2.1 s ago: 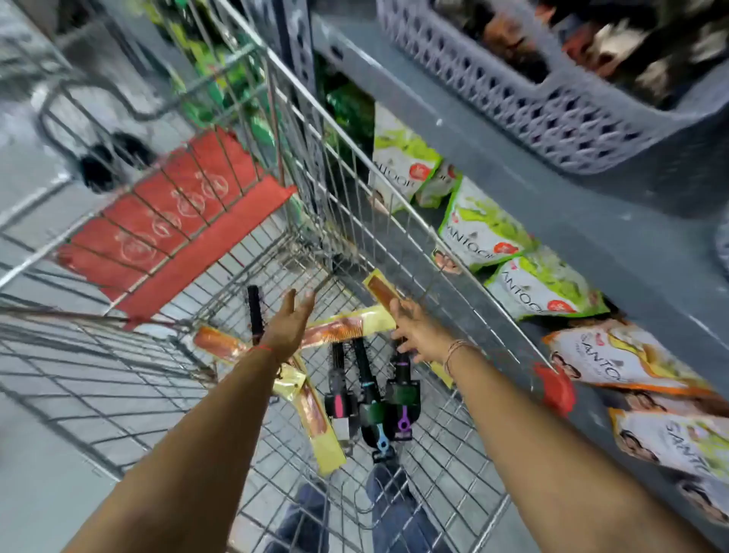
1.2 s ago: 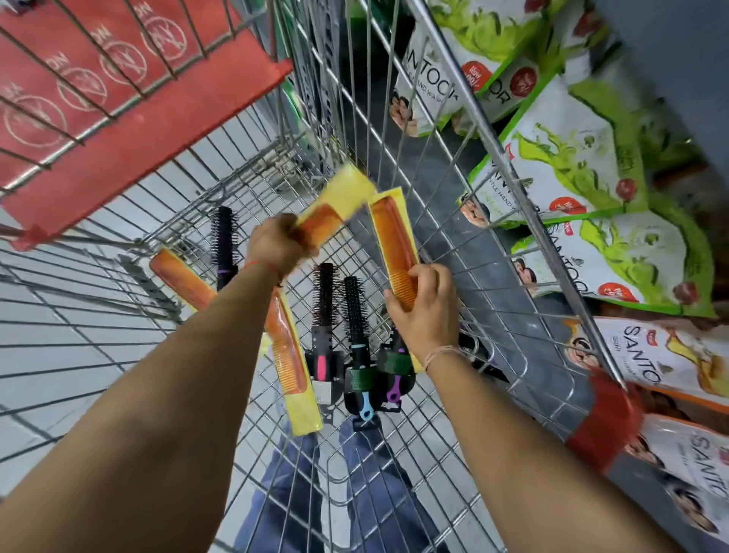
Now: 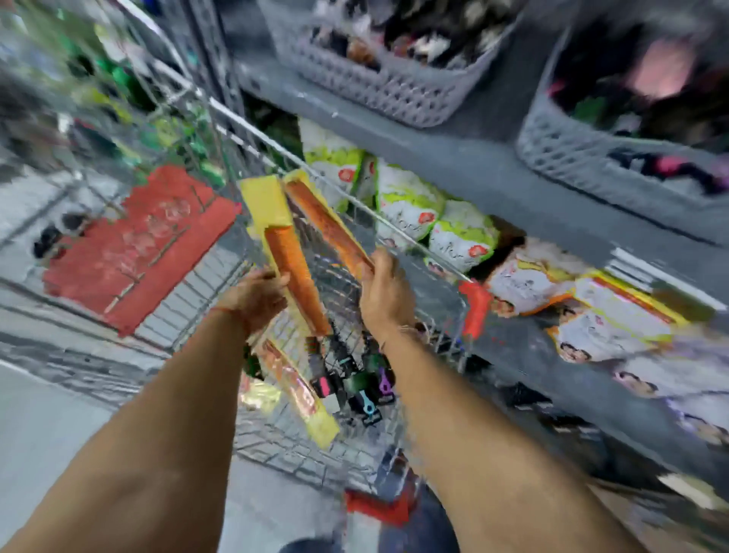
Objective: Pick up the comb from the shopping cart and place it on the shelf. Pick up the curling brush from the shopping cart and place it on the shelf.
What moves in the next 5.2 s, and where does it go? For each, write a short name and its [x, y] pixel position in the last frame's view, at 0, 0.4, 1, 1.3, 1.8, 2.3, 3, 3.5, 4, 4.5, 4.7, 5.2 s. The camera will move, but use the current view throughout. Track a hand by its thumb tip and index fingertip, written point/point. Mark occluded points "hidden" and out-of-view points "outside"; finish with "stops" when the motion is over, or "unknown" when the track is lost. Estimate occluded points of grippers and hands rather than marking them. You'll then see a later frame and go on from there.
orange comb in yellow sleeve: [286, 257] [658, 30] outside outside hidden hidden hidden hidden hidden hidden hidden outside
orange comb in yellow sleeve: [334, 231] outside outside outside outside stops
black curling brush with blue handle: [355, 385] [355, 385] [355, 385] [355, 385] [355, 385] [355, 385] [355, 385] [355, 385] [345, 368] [279, 314] [275, 281] outside
black curling brush with purple handle: [378, 367] [378, 367] [378, 367] [378, 367] [378, 367] [378, 367] [368, 339] [343, 311] [344, 310] [329, 276] [327, 249] outside
black curling brush with pink handle: [322, 379] [322, 379] [322, 379] [322, 379] [322, 379] [322, 379] [318, 356] [285, 361] [296, 370] stops
left hand: [284, 280]/[273, 278] [619, 59]/[670, 34] outside outside outside [279, 218]/[302, 248] [338, 352]/[302, 352] [288, 351]/[263, 346] [358, 380]/[322, 360] [297, 322]/[279, 316] [287, 286]/[273, 279] outside
right hand: [364, 262]/[374, 255] outside outside outside outside [362, 211]/[370, 246] [357, 360]/[375, 338] [350, 334]/[349, 311] [359, 337]/[361, 323] [342, 309]/[348, 289] [342, 287]/[358, 260] outside

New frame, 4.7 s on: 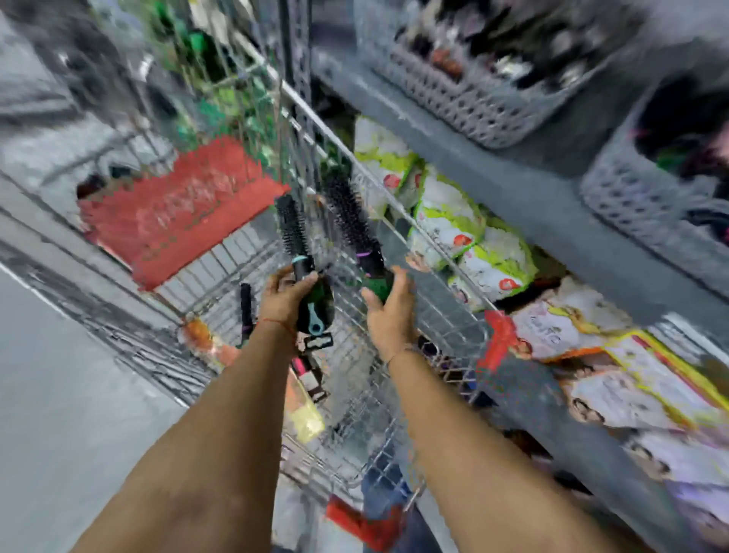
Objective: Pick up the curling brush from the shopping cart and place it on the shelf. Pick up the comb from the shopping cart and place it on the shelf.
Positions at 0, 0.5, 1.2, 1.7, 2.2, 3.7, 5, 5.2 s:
orange comb in yellow sleeve: [296, 375] [296, 375] [296, 375] [296, 375] [296, 375] [296, 375] [304, 323] [317, 283]
orange comb in yellow sleeve: [233, 362] [233, 362] [233, 362] [233, 362] [233, 362] [315, 316] [339, 290] [354, 238]
black curling brush with blue handle: [303, 269] outside [708, 160] [693, 169] stops
black curling brush with purple handle: [362, 249] outside outside outside stops
left hand: [313, 277]/[301, 268] outside [690, 168]/[670, 156] [385, 102]/[392, 130] [276, 326]/[261, 337] [349, 369]/[342, 358] [311, 330]/[299, 326] [321, 287]/[315, 282]
right hand: [367, 290]/[388, 267] outside outside outside/[539, 77] [312, 302]/[322, 317] [326, 328]/[327, 323] [328, 319]/[338, 313] [354, 273]/[361, 277]

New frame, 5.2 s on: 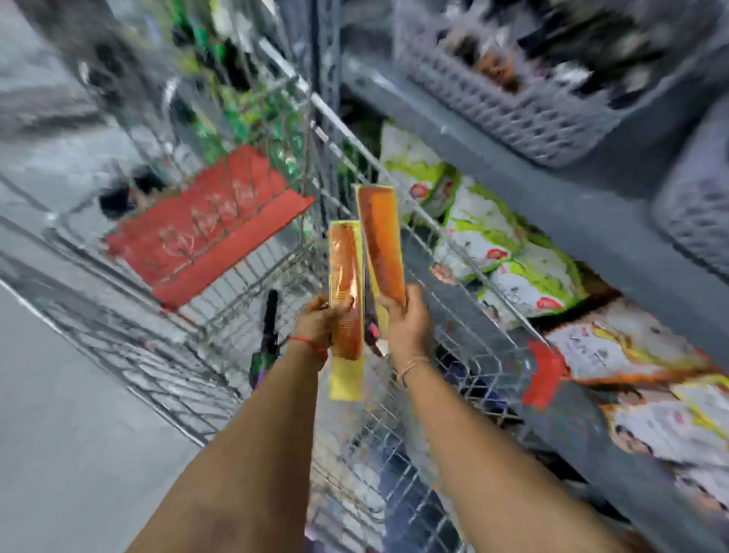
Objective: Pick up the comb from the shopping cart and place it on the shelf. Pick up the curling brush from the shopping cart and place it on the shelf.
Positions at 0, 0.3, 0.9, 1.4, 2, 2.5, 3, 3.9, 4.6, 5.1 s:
orange comb in yellow sleeve: [346, 308] [547, 200] outside outside outside stops
orange comb in yellow sleeve: [383, 255] [695, 182] hidden outside hidden hidden hidden hidden outside outside
black curling brush with pink handle: [374, 335] [374, 335] [374, 335] [374, 335] [374, 335] [374, 335] [364, 316] [359, 318] outside outside
black curling brush with purple handle: [267, 340] [267, 340] [267, 340] [267, 340] [267, 340] [267, 340] [269, 339] [325, 329] [686, 50] outside
left hand: [348, 308]/[342, 304] [545, 183]/[569, 182] outside outside [501, 153]/[505, 190] [312, 326]/[295, 331] [281, 360]/[256, 366] [341, 352]/[334, 347] [578, 168]/[651, 153] outside
right hand: [383, 294]/[391, 298] [632, 253]/[644, 240] outside outside outside/[666, 155] [370, 307]/[382, 303] [371, 337]/[378, 323] [374, 338]/[373, 329] [690, 238]/outside outside

